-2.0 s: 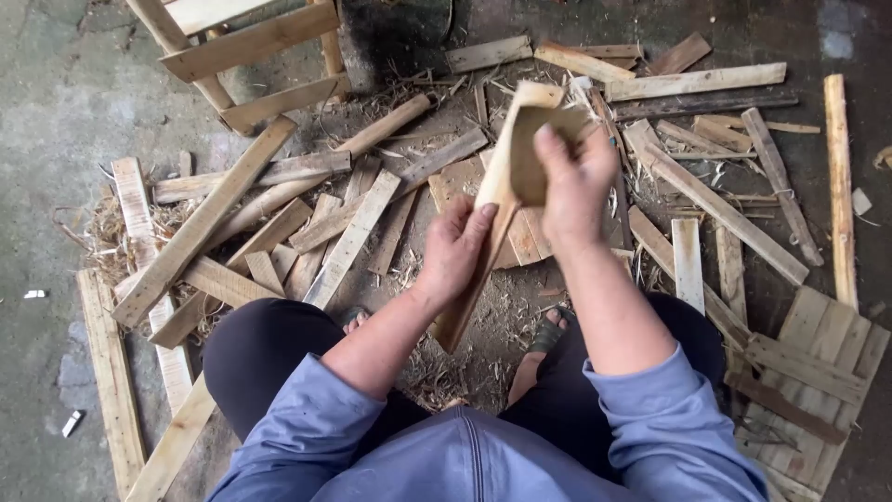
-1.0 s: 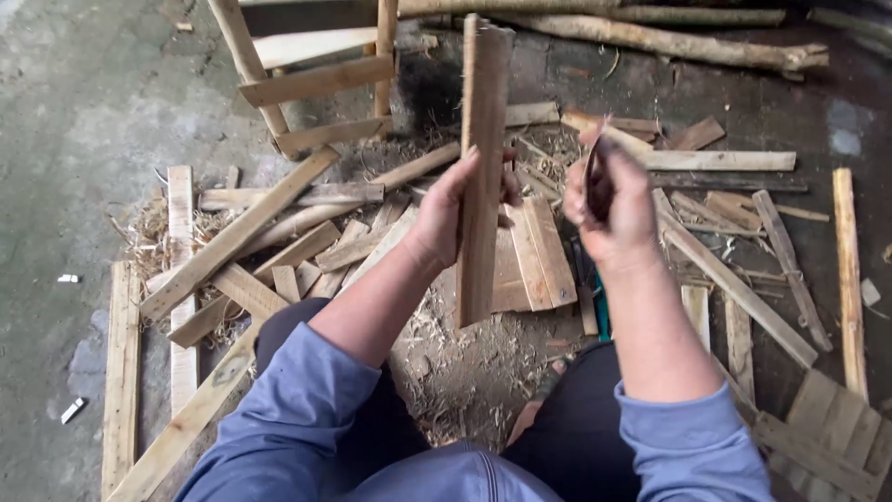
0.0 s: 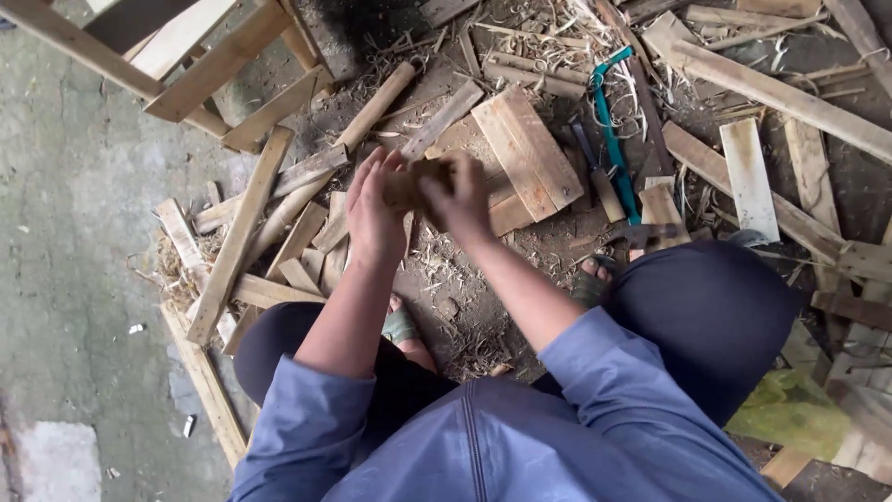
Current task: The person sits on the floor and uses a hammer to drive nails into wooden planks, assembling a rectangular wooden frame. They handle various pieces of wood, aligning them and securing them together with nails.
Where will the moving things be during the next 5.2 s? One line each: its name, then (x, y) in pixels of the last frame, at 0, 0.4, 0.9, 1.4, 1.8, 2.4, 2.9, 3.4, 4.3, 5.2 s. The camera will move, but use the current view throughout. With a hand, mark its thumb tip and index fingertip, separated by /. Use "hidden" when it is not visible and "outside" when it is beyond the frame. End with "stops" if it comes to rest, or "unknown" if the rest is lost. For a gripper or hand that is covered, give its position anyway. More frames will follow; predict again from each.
short flat wooden slat: (411, 184) (420, 194) (420, 195) (429, 189) (414, 191) (427, 202) (436, 201) (444, 192) (436, 203) (437, 206)
piece of sandpaper: (432, 188) (423, 202) (440, 185) (404, 195) (424, 183) (476, 185) (460, 179) (398, 182) (435, 176) (467, 160)
left hand: (381, 165)/(382, 146) (357, 178)/(371, 170) (342, 182)/(377, 166) (347, 181)/(377, 163) (356, 168)/(385, 171) (369, 171)/(397, 184) (366, 178)/(390, 192) (369, 172)/(383, 182) (393, 195)/(399, 232) (441, 222)/(428, 206)
right hand: (419, 179)/(438, 160) (430, 227)/(416, 194) (451, 205)/(431, 170) (414, 223)/(384, 204) (436, 212)/(421, 179) (482, 179)/(454, 196) (461, 218)/(452, 190) (409, 219)/(393, 190) (462, 195)/(431, 175) (480, 174)/(477, 129)

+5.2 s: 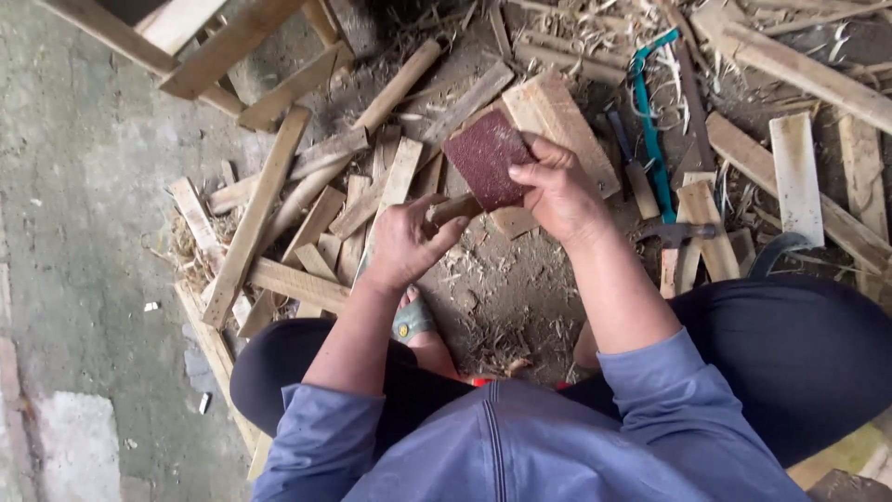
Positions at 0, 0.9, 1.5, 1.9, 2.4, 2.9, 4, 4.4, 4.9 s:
short flat wooden slat: (457, 208) (450, 206) (464, 211) (475, 210) (472, 229) (486, 226) (473, 212) (472, 213) (462, 212)
piece of sandpaper: (489, 159) (453, 197) (479, 193) (527, 175) (509, 207) hidden (445, 207) (515, 185) (488, 191)
left hand: (462, 226)/(448, 208) (451, 227)/(448, 213) (450, 238)/(449, 223) (444, 238)/(446, 223) (447, 257)/(445, 238) (447, 256)/(442, 239) (455, 241)/(455, 231) (451, 238)/(451, 223) (433, 232)/(435, 241)
right hand: (503, 175)/(500, 126) (483, 200)/(455, 189) (489, 215)/(465, 188) (536, 202)/(522, 180) (524, 223)/(495, 211) (580, 194)/(564, 162) (477, 220)/(440, 206) (511, 172)/(508, 206) (480, 227)/(481, 180)

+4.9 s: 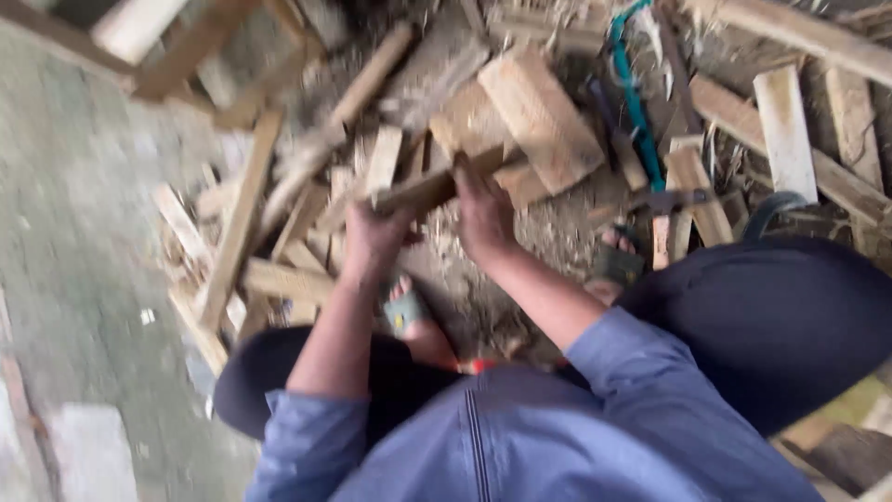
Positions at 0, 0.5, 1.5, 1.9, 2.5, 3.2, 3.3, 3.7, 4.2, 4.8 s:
short flat wooden slat: (435, 187) (458, 177) (444, 198) (434, 199) (442, 205) (455, 204) (456, 202) (441, 205) stops
piece of sandpaper: (463, 167) (398, 184) (462, 137) (420, 158) (408, 200) (499, 163) (488, 165) (492, 180) (473, 206) (505, 180)
left hand: (406, 209)/(410, 219) (408, 213)/(413, 235) (428, 217)/(426, 204) (429, 217)/(425, 207) (428, 213)/(420, 206) (438, 228)/(428, 174) (445, 224)/(434, 179) (383, 199)/(423, 191) (368, 199)/(413, 194) (367, 188)/(401, 173)
right hand: (458, 205)/(454, 156) (406, 210)/(394, 190) (470, 171)/(448, 148) (452, 194)/(424, 172) (448, 207)/(415, 203) (498, 191)/(493, 186) (491, 197)/(487, 200) (484, 217)/(479, 209) (471, 209)/(469, 204) (505, 196)/(514, 192)

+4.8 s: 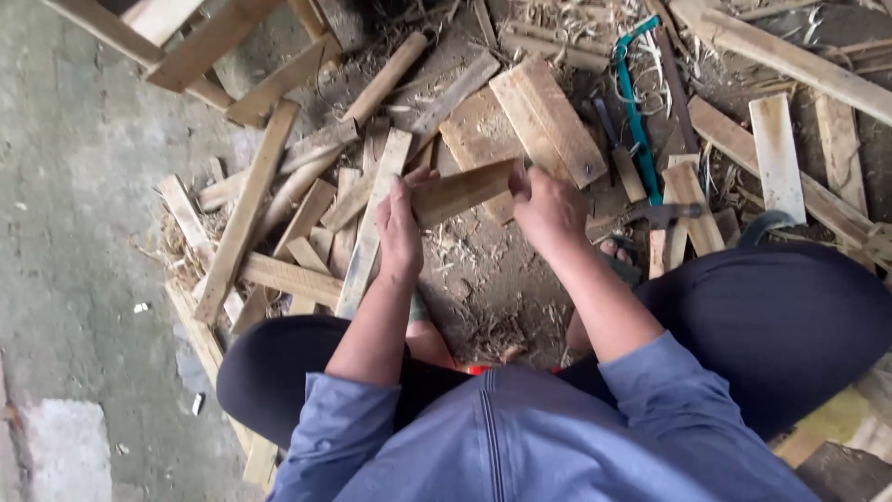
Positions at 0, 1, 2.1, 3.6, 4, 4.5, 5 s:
short flat wooden slat: (463, 192) (480, 210) (474, 205) (471, 188) (464, 189) (464, 186) (448, 149)
piece of sandpaper: (520, 180) (524, 171) (459, 190) (495, 171) (484, 172) (514, 180) (506, 242)
left hand: (393, 177)/(424, 165) (461, 232)/(435, 172) (461, 232)/(458, 230) (455, 216)/(445, 207) (447, 216)/(442, 216) (438, 212)/(435, 214) (397, 187)/(387, 175)
right hand: (520, 195)/(528, 193) (532, 186)/(527, 187) (480, 204)/(456, 189) (502, 197)/(487, 165) (486, 192)/(476, 162) (516, 202)/(514, 200) (514, 245)/(515, 217)

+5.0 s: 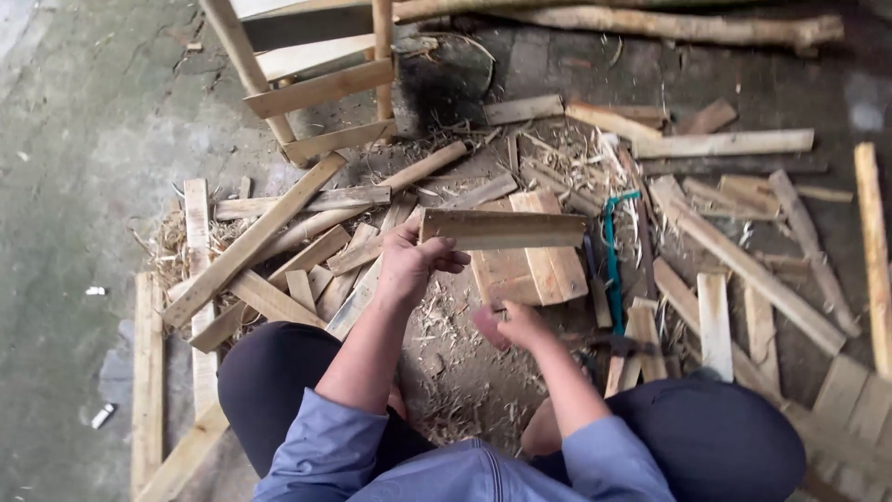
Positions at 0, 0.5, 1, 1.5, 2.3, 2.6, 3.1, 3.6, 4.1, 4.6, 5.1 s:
short flat wooden slat: (502, 229) (506, 226) (512, 234) (507, 255) (518, 254) (515, 246) (525, 248) (517, 250) (476, 270) (403, 281) (388, 265)
piece of sandpaper: (491, 323) (473, 344) stops
H-shaped wooden frame: (279, 304) (279, 304) (279, 304) (279, 304) (279, 304) (279, 304) (279, 304) (279, 304) (279, 304) (288, 325) (295, 317)
left hand: (452, 242)/(445, 231) (436, 236)/(439, 221) (436, 218)/(429, 203) (405, 211)/(427, 189) (416, 219)/(429, 218) (410, 212)/(424, 211) (423, 218)/(434, 221) (414, 212)/(431, 215) (239, 243)/(243, 247) (270, 269)/(248, 249) (272, 261)/(258, 239)
right hand: (498, 328)/(502, 305) (584, 234)/(577, 205) (575, 276)/(576, 241) (571, 305)/(579, 261) (598, 277)/(592, 236) (609, 270)/(604, 230) (619, 274)/(617, 232) (605, 280)/(602, 240) (456, 277)/(445, 285) (406, 277)/(410, 277) (398, 270)/(404, 274)

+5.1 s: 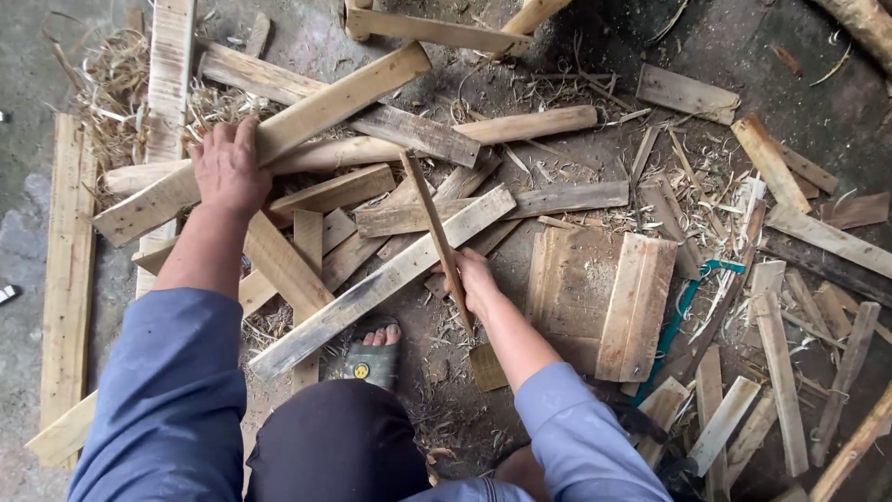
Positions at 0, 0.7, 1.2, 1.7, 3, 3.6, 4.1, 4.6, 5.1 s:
short flat wooden slat: (436, 237) (457, 258) (877, 364) (677, 301) (590, 336) (585, 327) (643, 325) outside outside
H-shaped wooden frame: (288, 265) (289, 279) (522, 404) (529, 421) (509, 425) (506, 420) (500, 413) outside outside
left hand: (270, 170)/(252, 126) (259, 168)/(263, 138) (473, 221)/(484, 109) (490, 358)/(471, 321) (464, 362)/(441, 321) (450, 360)/(429, 334) (449, 355)/(429, 338) outside outside
right hand: (448, 251)/(453, 258) (468, 272)/(470, 277) (821, 345)/(792, 367) (697, 314)/(689, 326) (642, 355)/(647, 347) (632, 352)/(636, 341) (662, 365)/(670, 357) outside outside

